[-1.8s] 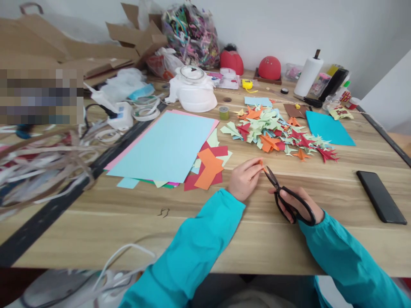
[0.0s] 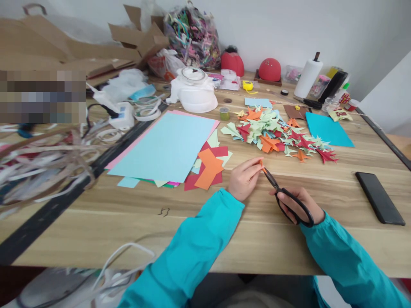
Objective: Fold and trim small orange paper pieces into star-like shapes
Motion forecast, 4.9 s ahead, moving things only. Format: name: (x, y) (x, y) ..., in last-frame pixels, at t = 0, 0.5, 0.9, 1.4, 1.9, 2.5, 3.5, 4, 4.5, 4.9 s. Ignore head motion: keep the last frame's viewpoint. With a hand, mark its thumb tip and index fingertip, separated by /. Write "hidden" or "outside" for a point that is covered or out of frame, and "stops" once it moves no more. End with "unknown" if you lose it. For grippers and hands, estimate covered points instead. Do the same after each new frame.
black-handled scissors: (286, 197) (285, 196) (285, 197) (285, 196) (285, 197) (285, 197) (297, 184) (297, 183) (298, 183) (300, 182)
small folded orange paper piece: (262, 163) (261, 163) (261, 163) (261, 163) (261, 163) (261, 164) (282, 181) stops
left hand: (261, 169)/(266, 166) (261, 169)/(266, 166) (261, 170)/(265, 166) (261, 170)/(265, 167) (261, 170)/(265, 166) (261, 170)/(265, 167) (277, 186)/(288, 177) (282, 186)/(280, 179) (280, 187)/(277, 180) (280, 189)/(279, 182)
right hand: (277, 194)/(276, 206) (277, 194)/(278, 208) (276, 193)/(280, 208) (277, 193)/(284, 210) (277, 193)/(281, 211) (276, 194)/(279, 209) (285, 182)/(285, 175) (285, 183)/(285, 175) (288, 182)/(286, 173) (288, 182)/(287, 173)

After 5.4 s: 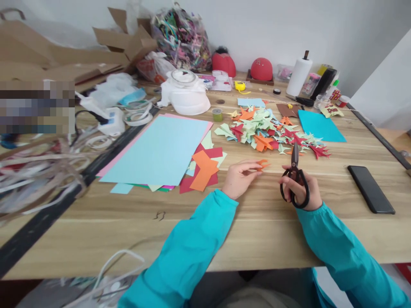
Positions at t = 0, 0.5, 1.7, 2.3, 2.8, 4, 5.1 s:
black-handled scissors: (295, 177) (282, 194) (279, 195) (278, 195) (278, 195) (279, 195) (286, 177)
left hand: (263, 173)/(263, 168) (257, 168)/(262, 161) (253, 169)/(260, 165) (251, 168)/(260, 164) (251, 168)/(260, 164) (252, 169)/(261, 165) (260, 167)/(256, 162)
right hand: (284, 177)/(282, 169) (283, 193)/(266, 184) (274, 189)/(263, 192) (272, 190)/(264, 194) (272, 191)/(265, 196) (273, 191)/(269, 201) (281, 180)/(285, 172)

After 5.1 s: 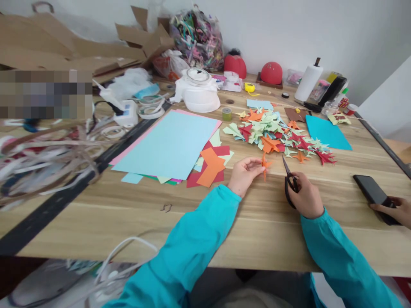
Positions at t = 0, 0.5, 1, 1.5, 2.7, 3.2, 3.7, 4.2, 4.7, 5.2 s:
black-handled scissors: (291, 180) (294, 177) (300, 178) stops
small folded orange paper piece: (265, 165) (271, 173) (274, 174) (270, 171) (280, 169) (272, 175) (274, 175) (275, 177) (275, 180) (275, 182)
left hand: (267, 168)/(262, 163) (273, 169)/(269, 169) (274, 170)/(272, 170) (268, 168)/(268, 164) (251, 160)/(255, 158) (271, 176)/(270, 171) (277, 182)/(272, 170) (277, 179)/(275, 164) (279, 186)/(281, 180) (278, 188)/(279, 184)
right hand: (286, 183)/(290, 175) (295, 182)/(295, 172) (278, 176)/(274, 169) (268, 174)/(269, 168) (280, 170)/(280, 166) (275, 174)/(272, 169) (279, 172)/(273, 172) (278, 173)/(277, 173) (277, 173)/(275, 175) (280, 171)/(280, 168)

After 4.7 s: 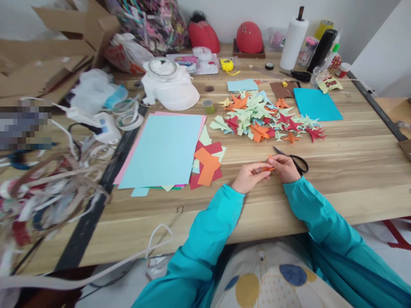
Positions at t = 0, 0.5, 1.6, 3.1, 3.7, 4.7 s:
small folded orange paper piece: (268, 168) (268, 170) (261, 164) (256, 167) (256, 166) (265, 170)
left hand: (272, 174)/(273, 167) (271, 174)/(272, 170) (267, 169)/(263, 155) (264, 168)/(259, 153) (265, 168)/(260, 151) (261, 170)/(268, 161)
right hand: (269, 161)/(267, 162) (271, 160)/(271, 156) (268, 167)/(270, 159) (264, 170)/(265, 169) (267, 165)/(267, 165) (267, 165)/(270, 161)

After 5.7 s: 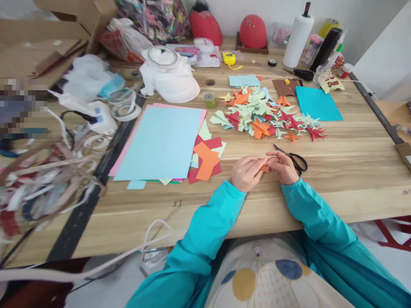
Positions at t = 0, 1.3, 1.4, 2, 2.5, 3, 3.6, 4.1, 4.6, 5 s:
small folded orange paper piece: (265, 167) (260, 163) (260, 164) (259, 163) (258, 157) (264, 159) stops
left hand: (262, 167)/(268, 160) (258, 165)/(265, 157) (258, 165)/(265, 158) (259, 164)/(263, 156) (263, 165)/(260, 148) (264, 164)/(268, 152) (266, 165)/(267, 159) stops
right hand: (268, 162)/(267, 155) (267, 164)/(262, 163) (267, 164)/(262, 163) (267, 165)/(263, 161) (267, 164)/(267, 158) (271, 160)/(269, 157) (268, 162)/(266, 158) (266, 162)/(266, 161) stops

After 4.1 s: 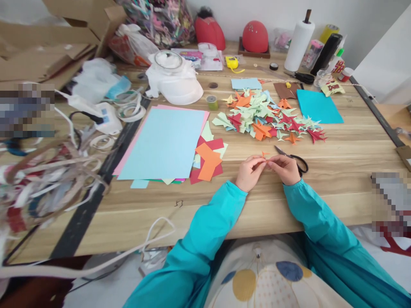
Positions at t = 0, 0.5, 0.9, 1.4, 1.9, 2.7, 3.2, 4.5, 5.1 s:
left hand: (266, 164)/(268, 162) (265, 163)/(267, 162) (266, 164)/(268, 163) (266, 165)/(267, 166) (266, 165)/(268, 167) (264, 163)/(266, 166) (267, 167)/(268, 168) stops

